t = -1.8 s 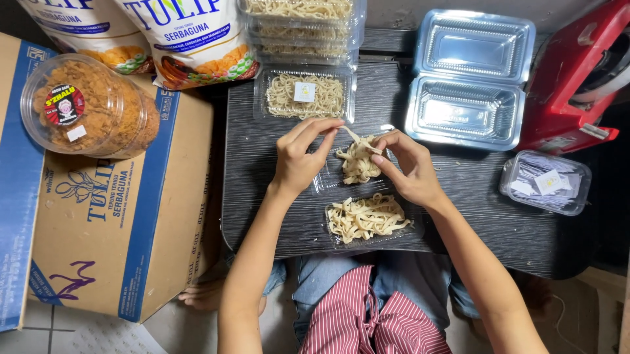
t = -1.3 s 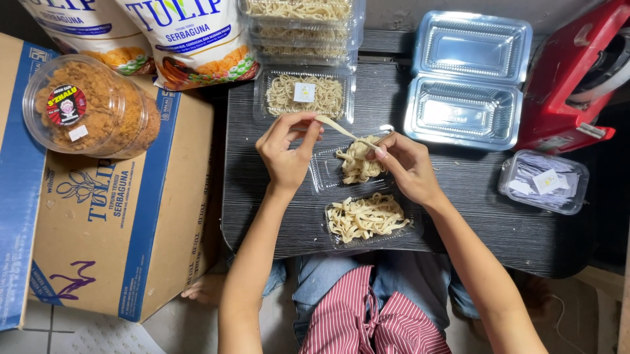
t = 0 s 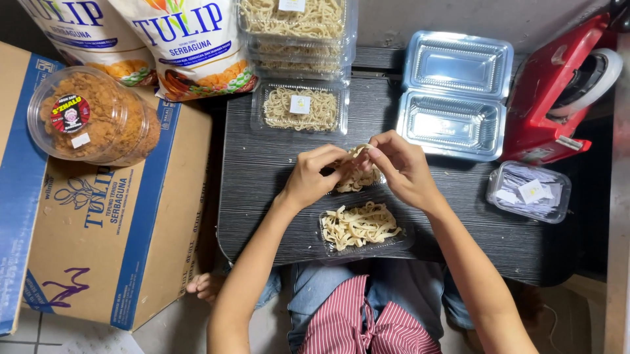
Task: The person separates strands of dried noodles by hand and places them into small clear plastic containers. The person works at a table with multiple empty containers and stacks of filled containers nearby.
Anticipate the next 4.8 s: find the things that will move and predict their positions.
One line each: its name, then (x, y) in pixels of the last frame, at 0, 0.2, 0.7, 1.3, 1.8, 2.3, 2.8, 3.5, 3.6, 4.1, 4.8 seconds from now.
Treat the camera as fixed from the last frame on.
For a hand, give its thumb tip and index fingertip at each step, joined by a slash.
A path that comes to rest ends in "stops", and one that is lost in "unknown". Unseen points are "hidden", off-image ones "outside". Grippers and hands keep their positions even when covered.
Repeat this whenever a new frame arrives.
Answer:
tangled clump of pale noodles: (358, 171) (356, 168) (356, 168) (347, 172) (357, 173) (358, 173) (358, 176) (363, 181) stops
long flat noodle strand: (358, 150) (356, 154) (361, 206) hidden hidden hidden hidden hidden hidden hidden hidden
left hand: (351, 162)/(353, 158) (340, 163)/(342, 155) (340, 229)/(351, 213) (348, 235)/(355, 226) (348, 183)/(345, 173) (346, 169)/(352, 163) (338, 167)/(339, 169) (355, 192)/(357, 167) (353, 192)/(355, 173) (357, 185)/(353, 176) (362, 209)/(369, 175)
right hand: (369, 151)/(363, 150) (377, 159)/(373, 162) (379, 214)/(375, 209) (351, 172)/(352, 168) (367, 158)/(364, 158) (374, 184)/(373, 173) (376, 185)/(378, 179) (371, 168)/(372, 160) (375, 165)/(376, 156) (393, 146)/(388, 138) (373, 234)/(369, 227)

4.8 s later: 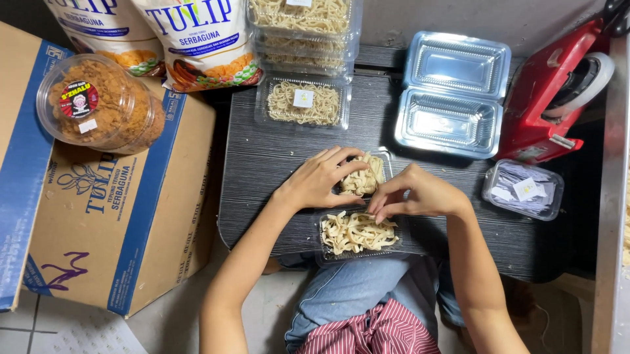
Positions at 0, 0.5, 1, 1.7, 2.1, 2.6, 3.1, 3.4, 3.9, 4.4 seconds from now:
tangled clump of pale noodles: (362, 175) (361, 181) (354, 178) (358, 177) (352, 183) (355, 177) stops
curled noodle strands: hidden hidden hidden hidden hidden (368, 152) (372, 150) (376, 145) (389, 135) (376, 159)
left hand: (362, 200)/(369, 167) (362, 200)/(367, 166) (362, 196)/(362, 161) (365, 186)/(364, 181) (353, 162)/(358, 159) (355, 173)/(360, 152) (353, 167)/(356, 158) (361, 173)/(356, 160) (352, 170)/(354, 162) (350, 173)/(356, 162)
right hand: (372, 222)/(369, 216) (375, 166)/(371, 159) (373, 160)/(372, 159) (376, 176)/(371, 177) (366, 179)/(362, 164) (372, 154)/(371, 149) (376, 151)/(374, 145) (385, 147)/(380, 140) (397, 137)/(393, 131) (380, 164)/(378, 157)

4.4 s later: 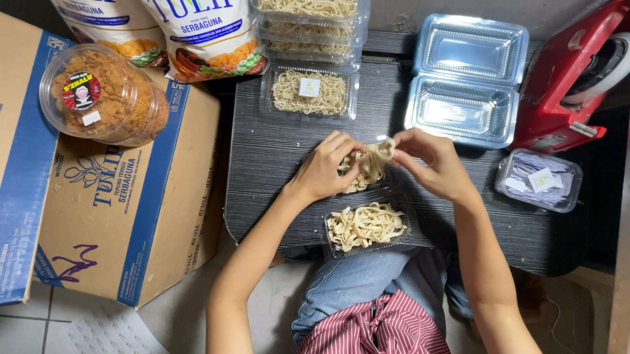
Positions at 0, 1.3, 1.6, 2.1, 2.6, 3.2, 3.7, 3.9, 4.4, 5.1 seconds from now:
tangled clump of pale noodles: (364, 167) (363, 138) (362, 134) (365, 140) (365, 140) (365, 142) (361, 142) stops
open clear plastic container with noodles: (366, 223) (354, 194) (360, 195) stops
curled noodle strands: (385, 148) (366, 188) hidden hidden hidden hidden hidden hidden hidden hidden
left hand: (358, 164)/(364, 152) (355, 145)/(358, 141) (360, 151)/(359, 143) (353, 142)/(352, 135) (359, 152)/(360, 137) (358, 150)/(359, 137) (349, 140)/(351, 135) (349, 140)/(351, 135) (357, 149)/(351, 137) (356, 148)/(352, 122)
right hand: (389, 154)/(387, 146) (357, 211)/(371, 211) (377, 128)/(384, 121) (383, 138)/(384, 138) (378, 161)/(378, 159) (371, 226)/(374, 224) (375, 206)/(382, 201) (379, 157)/(383, 149) (375, 139)/(376, 127) (401, 127)/(397, 112)

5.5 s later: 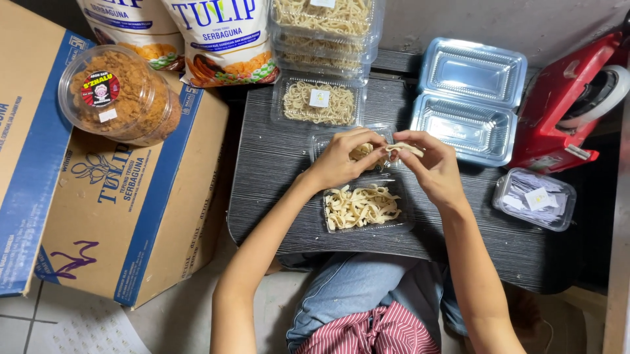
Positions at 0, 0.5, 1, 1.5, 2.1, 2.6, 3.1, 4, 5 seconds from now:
looped noodle strand: (405, 148) (407, 144) (424, 153) (393, 159) (388, 174) (383, 201) (390, 200) hidden hidden
left hand: (385, 152)/(388, 148) (365, 138)/(366, 137) (366, 140)/(370, 137) (368, 148)/(381, 145) (388, 140)/(395, 129) (387, 134)/(393, 127) (386, 132)/(393, 126) (370, 121)/(383, 115) (393, 149)/(399, 132)
right hand: (394, 151)/(394, 132) (420, 153)/(434, 129) (420, 150)/(424, 137) (393, 155)/(388, 152) (388, 170)/(381, 168) (380, 203)/(371, 202) (381, 163)/(400, 154) (389, 174)/(389, 186) (410, 136)/(407, 130)

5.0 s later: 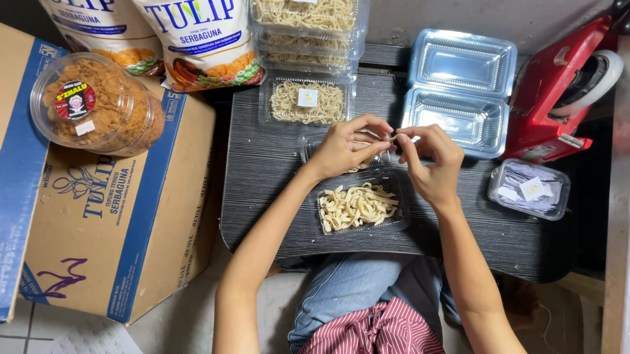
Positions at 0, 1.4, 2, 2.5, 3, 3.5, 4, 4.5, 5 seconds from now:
short curved noodle strand: hidden hidden hidden hidden hidden (381, 139) (384, 143) (401, 145) (388, 182)
left hand: (386, 148)/(391, 131) (385, 135)/(385, 120) (385, 135)/(385, 118) (382, 129)/(384, 116) (372, 119)/(376, 111) (379, 127)/(383, 115) (379, 154)/(383, 116) (377, 147)/(387, 129) (377, 134)/(380, 118)
right hand: (402, 134)/(399, 129) (389, 144)/(401, 114) (394, 142)/(402, 114) (401, 139)/(410, 114) (387, 180)/(380, 188) (382, 151)/(377, 149) (383, 134)/(381, 132) (393, 134)/(388, 131) (390, 176)/(385, 161)

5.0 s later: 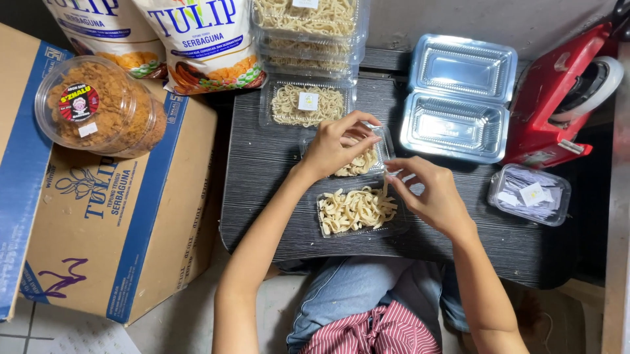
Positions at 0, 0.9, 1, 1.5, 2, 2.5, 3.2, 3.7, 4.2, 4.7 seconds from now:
left hand: (376, 137)/(379, 122) (358, 174)/(354, 156) (357, 173)/(353, 157) (358, 187)/(360, 150) (360, 172)/(360, 156) (358, 153)/(361, 146) (360, 149)/(366, 136) (356, 122)/(365, 118) (361, 124)/(371, 118) (366, 138)/(373, 137)
right hand: (388, 179)/(383, 164) (367, 157)/(370, 151) (364, 160)/(368, 147) (376, 164)/(380, 148) (386, 191)/(385, 176) (346, 167)/(354, 149) (367, 138)/(367, 133) (375, 135)/(373, 124) (369, 163)/(366, 130) (381, 131)/(378, 128)

